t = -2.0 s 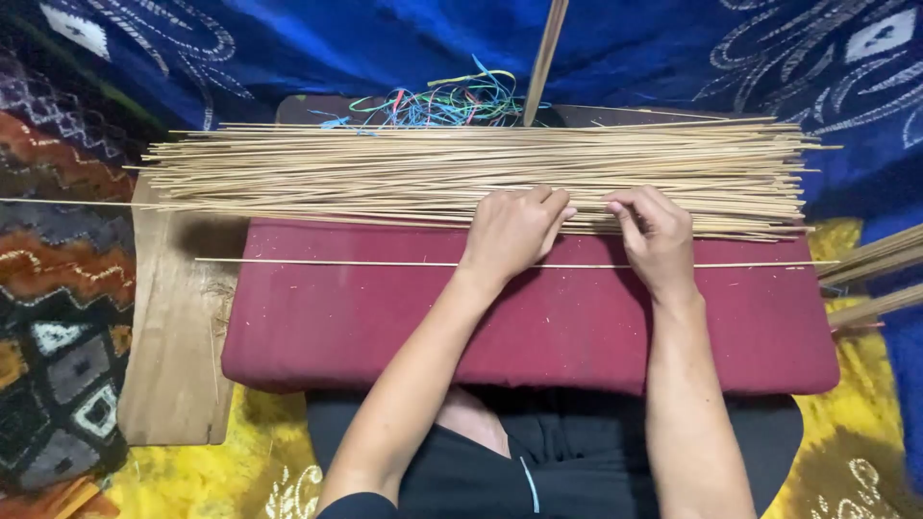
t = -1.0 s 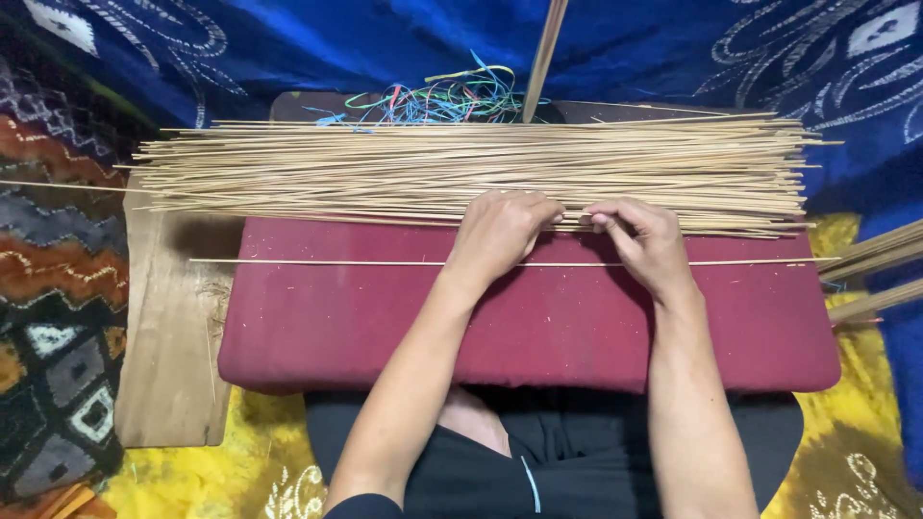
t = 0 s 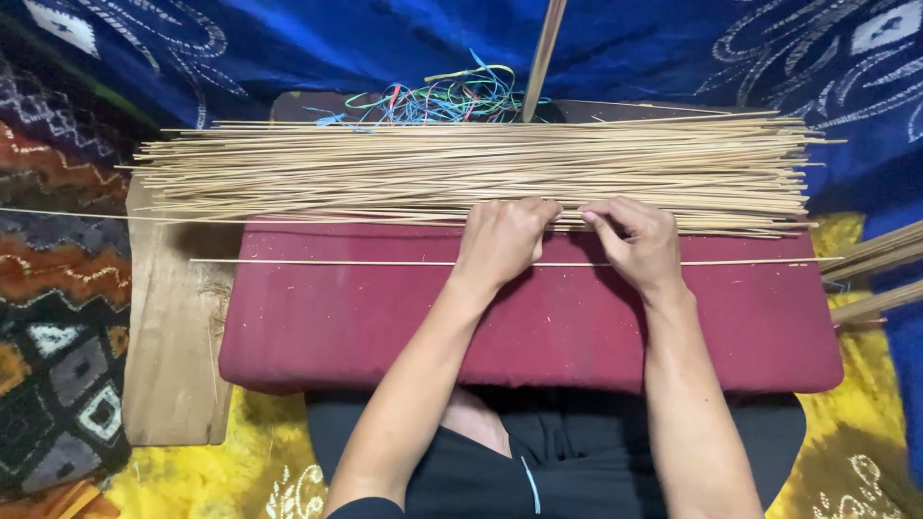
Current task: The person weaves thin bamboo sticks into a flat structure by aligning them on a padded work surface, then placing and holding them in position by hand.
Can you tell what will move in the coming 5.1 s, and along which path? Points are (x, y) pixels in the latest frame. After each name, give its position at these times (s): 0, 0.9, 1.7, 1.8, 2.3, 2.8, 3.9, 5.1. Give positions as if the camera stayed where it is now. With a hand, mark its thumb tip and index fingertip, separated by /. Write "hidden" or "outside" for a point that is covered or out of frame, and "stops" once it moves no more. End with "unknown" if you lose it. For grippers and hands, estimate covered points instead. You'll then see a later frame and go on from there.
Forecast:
thin bamboo stick: (317, 222) (345, 218) (339, 234) (353, 213) (381, 208) (392, 203) (398, 221) (462, 212)
left hand: (539, 216)/(555, 217) (528, 212)/(536, 212) (525, 217)/(539, 214) (527, 216)/(543, 214) (528, 214)/(539, 219) (530, 219)/(534, 231) (527, 212)/(536, 213) (520, 218)/(528, 227)

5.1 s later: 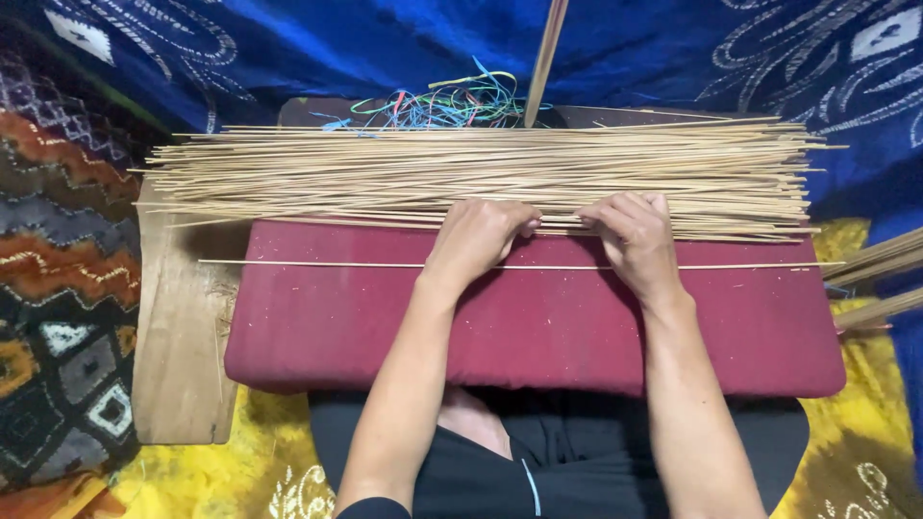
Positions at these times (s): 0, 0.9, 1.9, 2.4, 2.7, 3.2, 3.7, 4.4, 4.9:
thin bamboo stick: (464, 215) (494, 215) (537, 216) (549, 216) (561, 213) (577, 219) (595, 223) (595, 216) (603, 213)
left hand: (522, 221)/(530, 229) (517, 217)/(518, 222) (508, 213)/(524, 217) (518, 218)/(527, 218) (512, 217)/(522, 222) (513, 216)/(524, 220) (512, 214)/(525, 215) (512, 218)/(522, 219) (490, 211)/(509, 210)

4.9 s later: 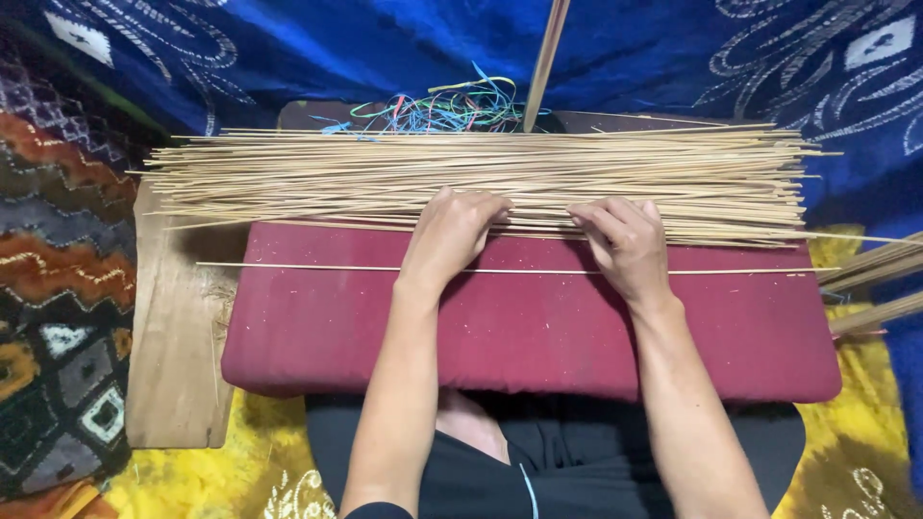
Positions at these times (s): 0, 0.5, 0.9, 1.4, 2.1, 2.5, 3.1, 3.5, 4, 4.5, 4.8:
thin bamboo stick: (609, 215) (633, 209) (633, 223) (655, 247) (658, 238) (666, 215) (678, 259) (683, 268) (684, 243) (688, 270) (695, 255)
left hand: (495, 212)/(514, 211) (494, 218)/(509, 222) (488, 211)/(508, 211) (500, 216)/(518, 218) (481, 217)/(497, 216) (478, 221)/(492, 224) (480, 222)/(495, 222) (466, 219)/(490, 215) (462, 221)/(481, 227) stops
right hand: (581, 217)/(569, 214) (591, 209)/(574, 211) (578, 215)/(561, 215) (575, 226)/(560, 227) (552, 223)/(541, 227) (558, 215)/(544, 222) (544, 227)/(528, 230) (549, 228)/(532, 226) (554, 230)/(536, 232) (542, 236)/(526, 237) (545, 236)/(528, 235)

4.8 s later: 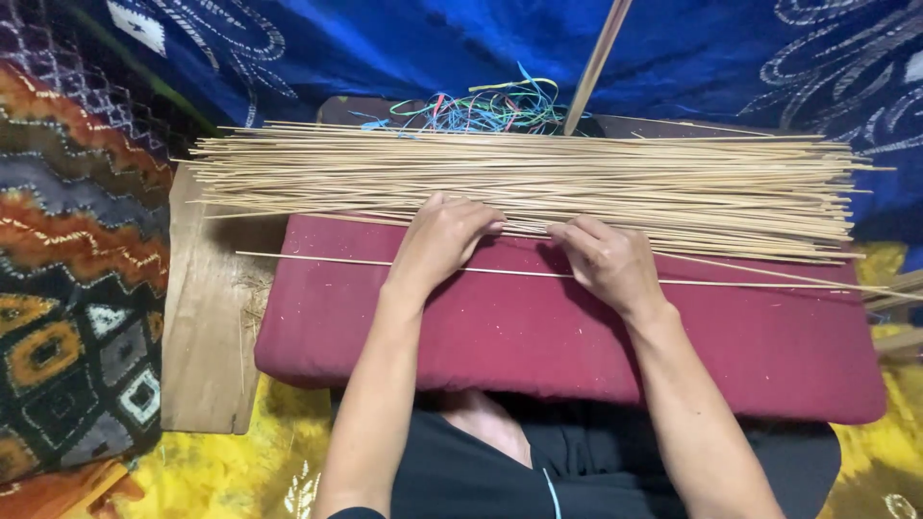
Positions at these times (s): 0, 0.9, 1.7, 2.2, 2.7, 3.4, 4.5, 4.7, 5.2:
thin bamboo stick: (727, 264) (729, 309) (739, 313) (751, 307) (765, 286) (766, 279) (743, 286) (722, 298) (707, 267)
left hand: (489, 226)/(503, 227) (480, 223)/(500, 226) (475, 220)/(497, 223) (468, 225)/(493, 231) (459, 224)/(491, 232) (497, 237)/(503, 233) stops
right hand: (569, 237)/(551, 236) (551, 237)/(536, 236) (545, 238)/(531, 236) (539, 244)/(526, 245) (551, 242)/(533, 242) (546, 239)/(533, 243) (550, 235)/(543, 235) (546, 235)/(535, 233) (548, 241)/(538, 245)

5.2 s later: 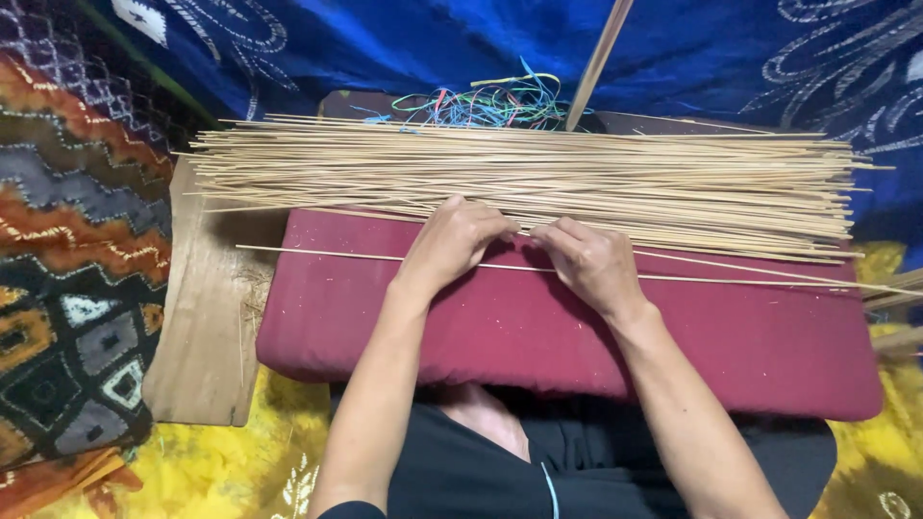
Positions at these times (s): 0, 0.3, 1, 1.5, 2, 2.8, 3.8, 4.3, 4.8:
thin bamboo stick: (710, 264) (693, 258) (665, 253) (646, 241) (631, 238) (599, 235) (547, 231) (531, 229) (521, 232)
left hand: (501, 230)/(512, 237) (494, 226)/(503, 224) (497, 226)/(501, 226) (503, 229)/(501, 223) (499, 223)/(499, 221) (500, 222)/(498, 223) (512, 234)/(510, 233) stops
right hand: (550, 237)/(540, 241) (568, 232)/(555, 235) (560, 235)/(546, 237) (558, 230)/(551, 231) (565, 230)/(558, 228) (563, 228)/(556, 228) (550, 234)/(543, 232) stops

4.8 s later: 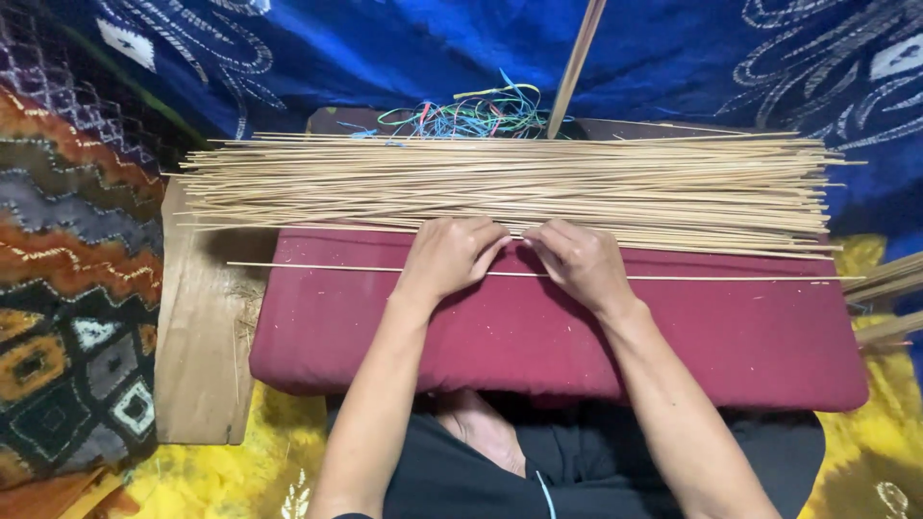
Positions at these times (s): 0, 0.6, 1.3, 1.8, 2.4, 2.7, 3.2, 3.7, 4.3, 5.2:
thin bamboo stick: (511, 238) (493, 234) (482, 234) (464, 231) (447, 232) (446, 235) (416, 229) (403, 226) (408, 222) (390, 228)
right hand: (536, 241)/(528, 240) (543, 236)/(537, 237) (539, 236)/(535, 239) (546, 234)/(539, 235) (547, 233)/(540, 235) (556, 232)/(551, 234) (563, 225)/(559, 227) (565, 224)/(559, 226) (590, 226)/(584, 225) (582, 229)/(577, 231)

